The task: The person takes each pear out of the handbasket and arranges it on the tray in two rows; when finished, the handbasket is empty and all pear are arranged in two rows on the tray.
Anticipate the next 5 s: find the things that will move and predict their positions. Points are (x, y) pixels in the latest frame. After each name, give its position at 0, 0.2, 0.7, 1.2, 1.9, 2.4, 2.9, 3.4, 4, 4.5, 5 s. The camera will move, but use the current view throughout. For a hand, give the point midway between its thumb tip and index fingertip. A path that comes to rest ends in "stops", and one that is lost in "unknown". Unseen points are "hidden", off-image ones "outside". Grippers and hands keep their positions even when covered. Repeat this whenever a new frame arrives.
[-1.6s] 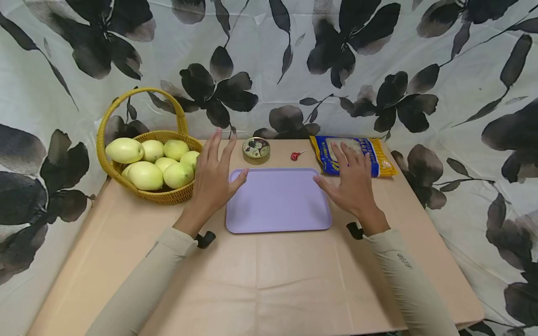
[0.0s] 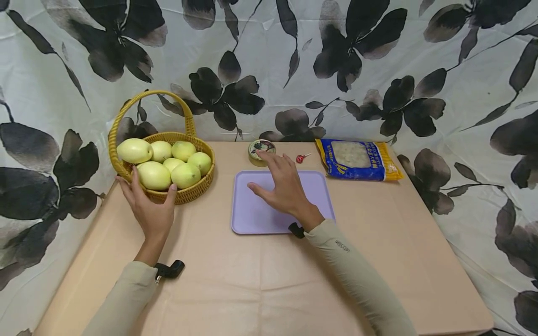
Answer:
pale green pear: (186, 175) (186, 175) (186, 175) (186, 175) (185, 173) (205, 166) (243, 171) (247, 175) stops
right hand: (250, 168) (238, 169) (199, 176) (177, 178) (179, 172) (204, 163) (239, 167) (243, 168) (242, 163) (213, 157) (181, 163)

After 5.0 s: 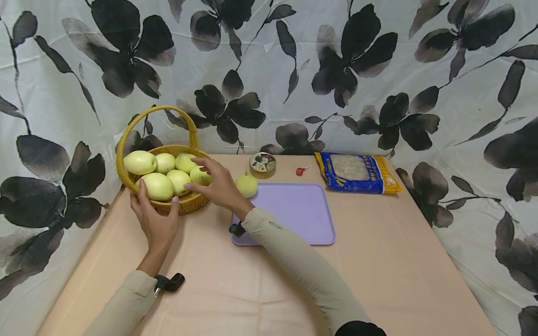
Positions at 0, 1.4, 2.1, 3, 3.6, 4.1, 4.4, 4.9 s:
pale green pear: (157, 187) (157, 185) (169, 178) (200, 161) (235, 152) (265, 155) (274, 163) (273, 180)
right hand: (185, 173) (151, 182) (164, 175) (198, 158) (235, 150) (265, 151) (274, 159) (275, 177)

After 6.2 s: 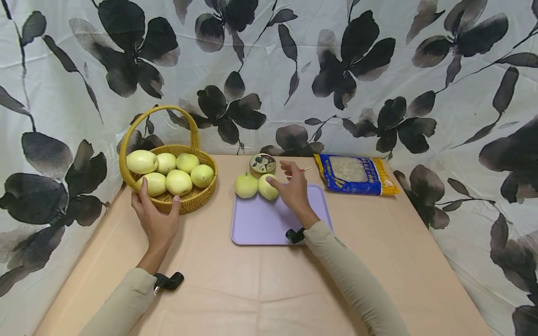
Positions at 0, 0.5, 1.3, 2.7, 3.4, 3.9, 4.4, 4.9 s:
pale green pear: (202, 175) (202, 175) (202, 175) (199, 175) (198, 177) (201, 169) (213, 166) (243, 162)
left hand: (157, 188) (157, 188) (164, 194) (164, 197) stops
right hand: (272, 169) (255, 158) (207, 164) (193, 175) (194, 174) (196, 165) (210, 164) (242, 160)

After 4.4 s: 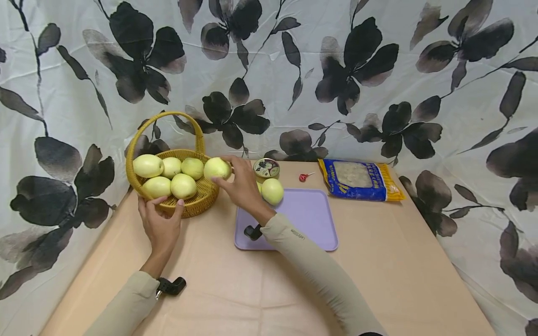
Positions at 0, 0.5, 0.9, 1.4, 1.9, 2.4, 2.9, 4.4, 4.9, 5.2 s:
pale green pear: (217, 170) (246, 166) (276, 168) (296, 182) (295, 192) stops
right hand: (214, 168) (245, 164) (278, 165) (296, 178) (297, 189) (298, 192) (298, 188) (192, 175) (171, 181) (169, 183)

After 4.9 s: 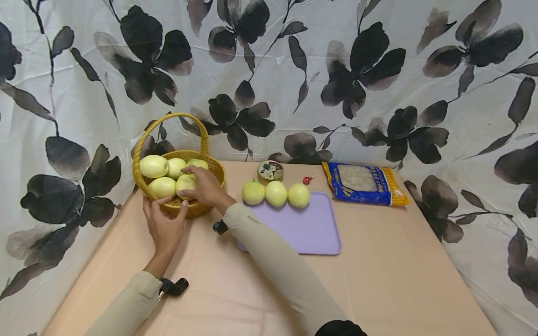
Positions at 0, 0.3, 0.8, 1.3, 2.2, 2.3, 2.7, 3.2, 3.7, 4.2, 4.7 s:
pale green pear: (187, 187) (185, 187) (190, 192) (194, 183) (267, 179) (274, 180) (303, 185) (322, 195) (322, 198) stops
right hand: (177, 181) (174, 184) (179, 190) (183, 179) (259, 175) (267, 176) (297, 181) (318, 188) (318, 191) (302, 178) (254, 173)

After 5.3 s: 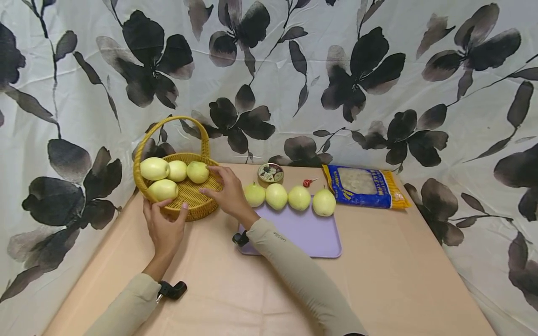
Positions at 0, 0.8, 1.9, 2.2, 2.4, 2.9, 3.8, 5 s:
pale green pear: (198, 172) (195, 172) (195, 183) (192, 186) (193, 187) (192, 180) (212, 186) (251, 216)
right hand: (200, 179) (186, 172) (188, 176) (186, 185) (188, 185) (186, 179) (209, 187) (248, 217)

